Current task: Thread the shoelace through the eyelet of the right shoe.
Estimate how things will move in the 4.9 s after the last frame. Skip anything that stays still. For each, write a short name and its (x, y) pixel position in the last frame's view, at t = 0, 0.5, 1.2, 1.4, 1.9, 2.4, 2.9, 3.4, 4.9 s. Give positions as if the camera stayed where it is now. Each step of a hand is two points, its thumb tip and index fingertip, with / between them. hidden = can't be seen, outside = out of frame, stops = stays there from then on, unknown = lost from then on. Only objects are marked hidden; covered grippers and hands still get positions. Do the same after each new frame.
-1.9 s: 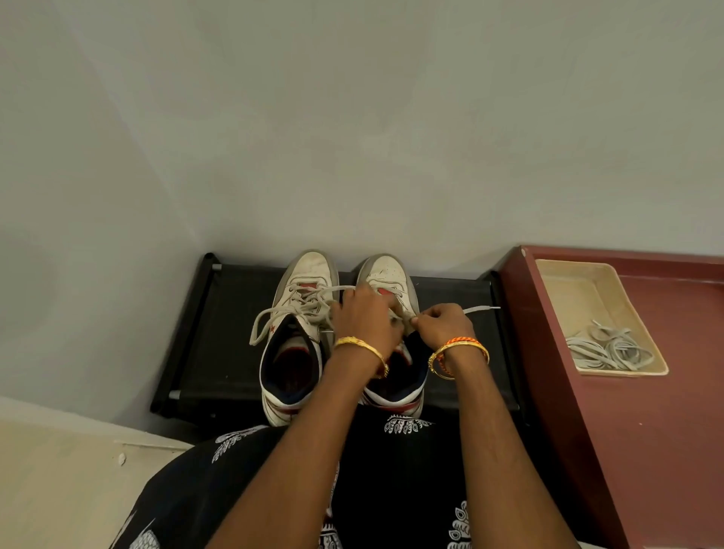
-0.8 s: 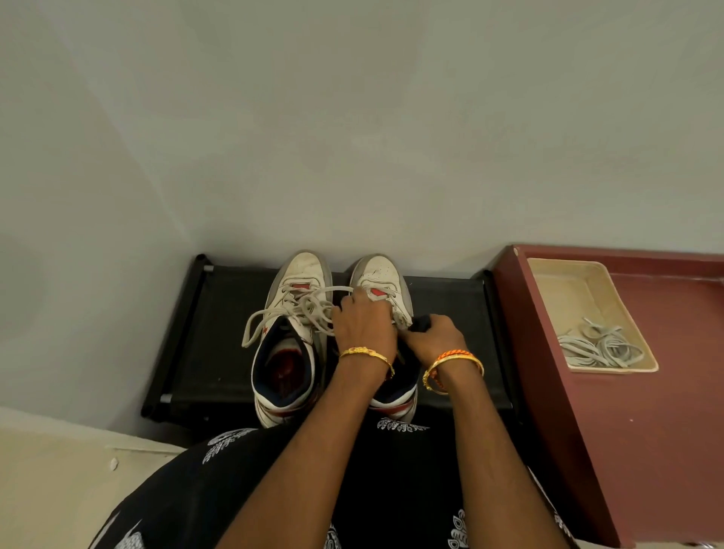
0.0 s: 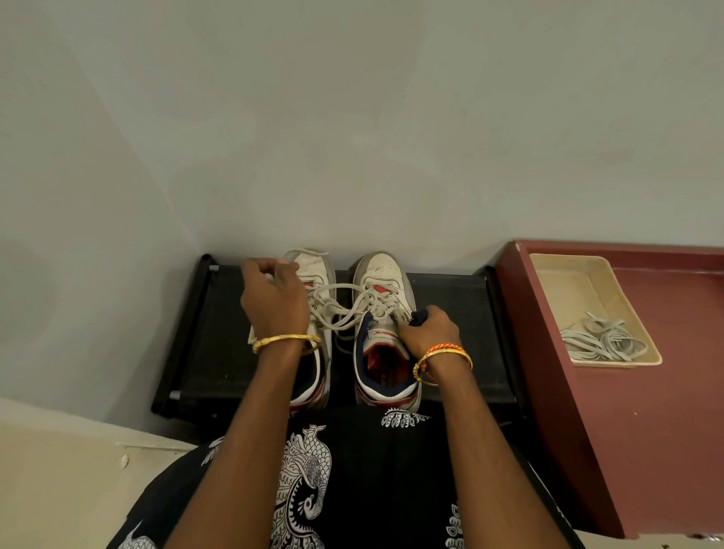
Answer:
white shoelace: (356, 299) (373, 301) (374, 299) (369, 301) (386, 295) (374, 300) (366, 296) (378, 302) (369, 304)
left hand: (295, 265)/(281, 259) (372, 325)/(345, 301) (361, 315)/(362, 331) (356, 314)/(364, 325) (353, 314)/(357, 312) (361, 318)/(360, 324) (352, 314)/(355, 324) (350, 312)/(349, 314) (351, 313)/(352, 319)
right hand: (397, 320)/(409, 313) (378, 316)/(381, 303) (398, 303)/(397, 302) (380, 314)/(372, 296) (443, 269)/(440, 276) (388, 305)/(387, 300) (369, 309)/(371, 299) (411, 298)/(404, 288) (378, 305)/(376, 302)

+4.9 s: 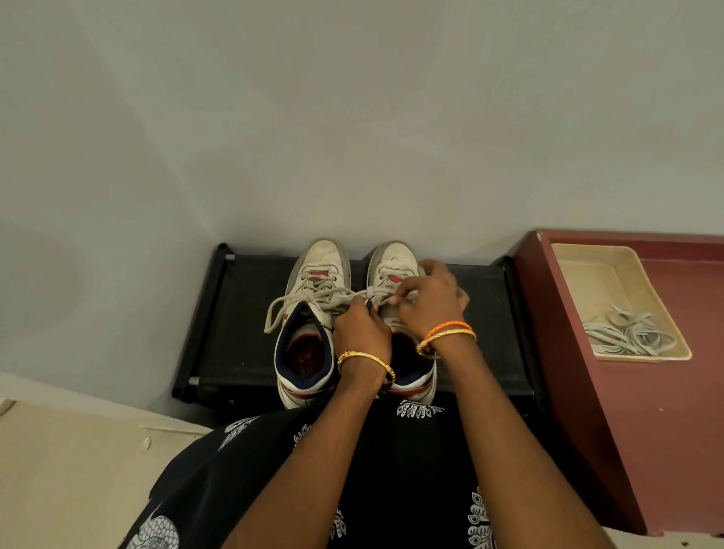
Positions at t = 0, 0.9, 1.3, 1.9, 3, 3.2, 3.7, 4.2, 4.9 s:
white shoelace: (385, 294) (414, 295) (390, 293) (394, 285) (380, 280) (390, 285) stops
left hand: (367, 303)/(368, 308) (372, 305)/(361, 296) (369, 304)/(367, 303) (369, 257)/(352, 228) (321, 258)/(295, 236) (355, 268)/(346, 235) (382, 302)/(364, 290) (377, 306)/(370, 301) (384, 298)/(373, 279)
right hand: (394, 295)/(393, 292) (463, 278)/(468, 266) (401, 299)/(399, 299) (411, 301)/(428, 284) (410, 304)/(411, 300) (416, 292)/(396, 290) (424, 303)/(404, 292) (415, 293)/(411, 289) (411, 288)/(415, 285)

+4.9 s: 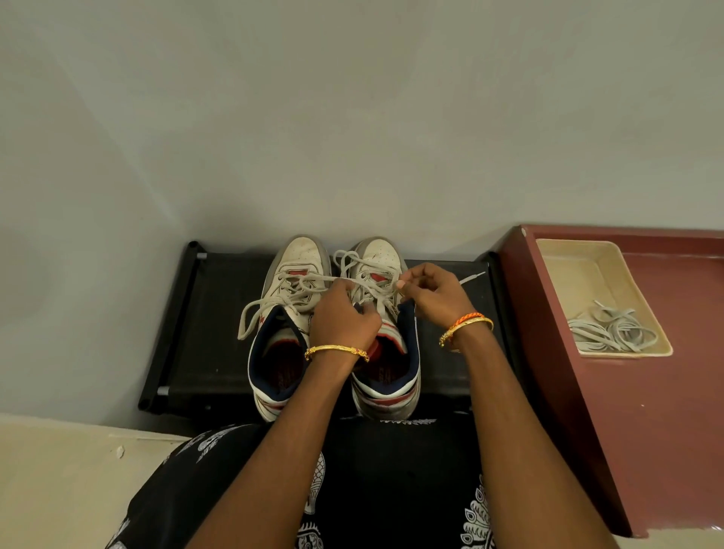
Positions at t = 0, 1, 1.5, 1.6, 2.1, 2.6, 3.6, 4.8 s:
white shoelace: (371, 285) (378, 285) (382, 288) (383, 287) (372, 286) (401, 290) (397, 290) (408, 293)
left hand: (366, 299)/(354, 279) (360, 302)/(367, 283) (354, 301)/(348, 281) (348, 301)/(343, 280) (352, 298)/(347, 290) (348, 296)/(343, 289) (352, 297)/(350, 301) (352, 298)/(351, 300)
right hand: (394, 288)/(397, 285) (406, 299)/(401, 293) (419, 278)/(417, 289) (464, 286)/(452, 296) (383, 295)/(377, 286) (471, 285)/(470, 284) (468, 278)/(468, 276) (514, 289)/(516, 285)

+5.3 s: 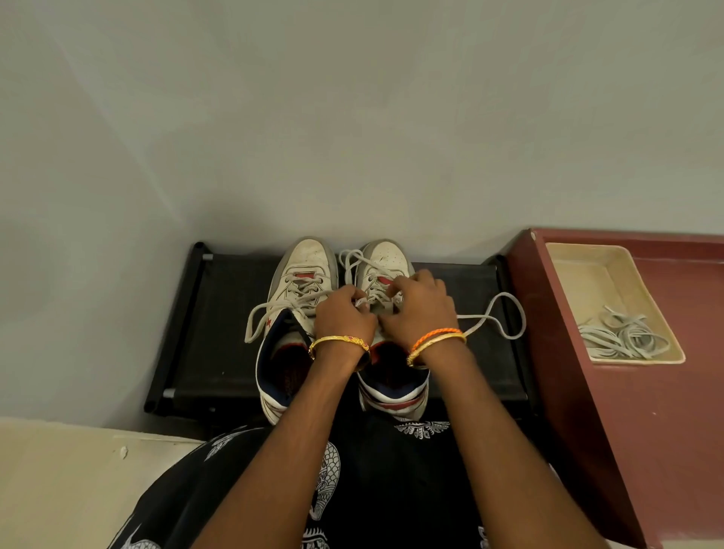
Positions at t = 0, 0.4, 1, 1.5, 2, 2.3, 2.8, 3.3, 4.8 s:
white shoelace: (382, 290) (383, 289) (388, 289) (387, 288) (378, 285) (378, 284) (385, 289) (365, 295) (388, 295)
left hand: (362, 302)/(361, 294) (367, 301)/(375, 275) (374, 308)/(373, 293) (387, 301)/(391, 288) (358, 268)/(361, 269) (360, 264)/(361, 256) (379, 288)/(381, 285) (311, 240)/(304, 234) (378, 305)/(378, 287)
right hand: (381, 301)/(393, 282) (396, 300)/(396, 299) (399, 306)/(398, 302) stops

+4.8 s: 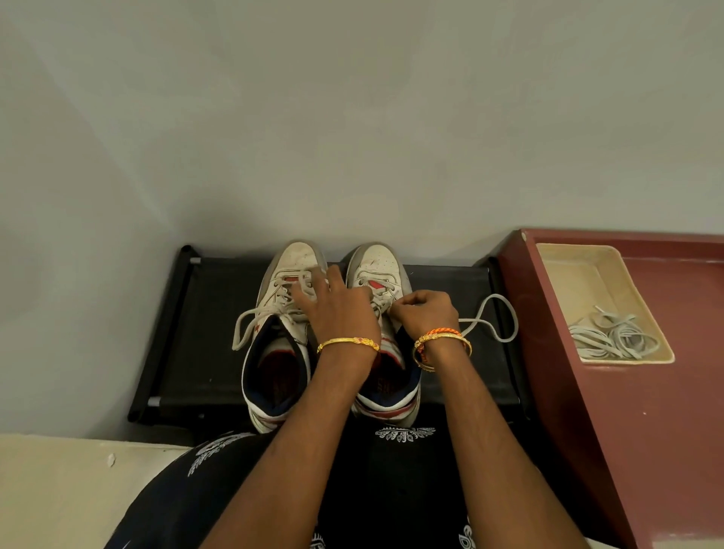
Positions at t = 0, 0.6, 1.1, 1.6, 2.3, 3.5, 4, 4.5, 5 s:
white shoelace: (378, 298) (365, 299) (374, 302) (385, 296) (379, 294) (362, 288) (383, 295) (384, 293) (338, 299)
left hand: (368, 308)/(368, 289) (321, 273)/(241, 239) (364, 303)/(350, 293) (375, 294)/(378, 286) (350, 283)/(352, 286) (319, 255)/(321, 256) (381, 309)/(377, 300) (386, 299)/(385, 291) (242, 249)/(238, 248)
right hand: (392, 305)/(391, 307) (393, 305)/(393, 306) (405, 295)/(398, 293) (408, 311)/(400, 305) (411, 313)/(405, 308) stops

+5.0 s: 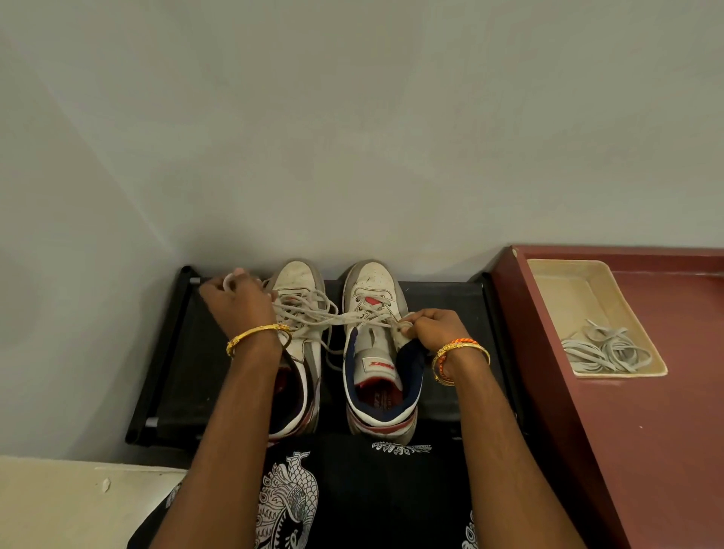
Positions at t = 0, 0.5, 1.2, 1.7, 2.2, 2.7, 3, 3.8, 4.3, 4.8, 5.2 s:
white shoelace: (334, 317) (365, 309) (325, 316) (344, 313) (357, 312) (346, 315) (344, 314) (345, 312) (368, 313) (363, 317) (349, 315)
left hand: (240, 269)/(236, 269) (381, 320)/(379, 306) (214, 263)/(210, 263) (359, 334)/(346, 330) (349, 338)/(354, 328) (356, 339)/(359, 329) (352, 336)/(357, 336) (346, 342)/(357, 328) (346, 342)/(352, 341) stops
right hand: (409, 330)/(397, 326) (407, 332)/(397, 326) (402, 325)/(395, 322) (371, 317)/(371, 301) (412, 304)/(413, 311) (372, 319)/(379, 309) (370, 314)/(374, 305) (367, 315)/(366, 301) (429, 301)/(424, 311) (425, 295)/(424, 299) (368, 316)/(369, 309)

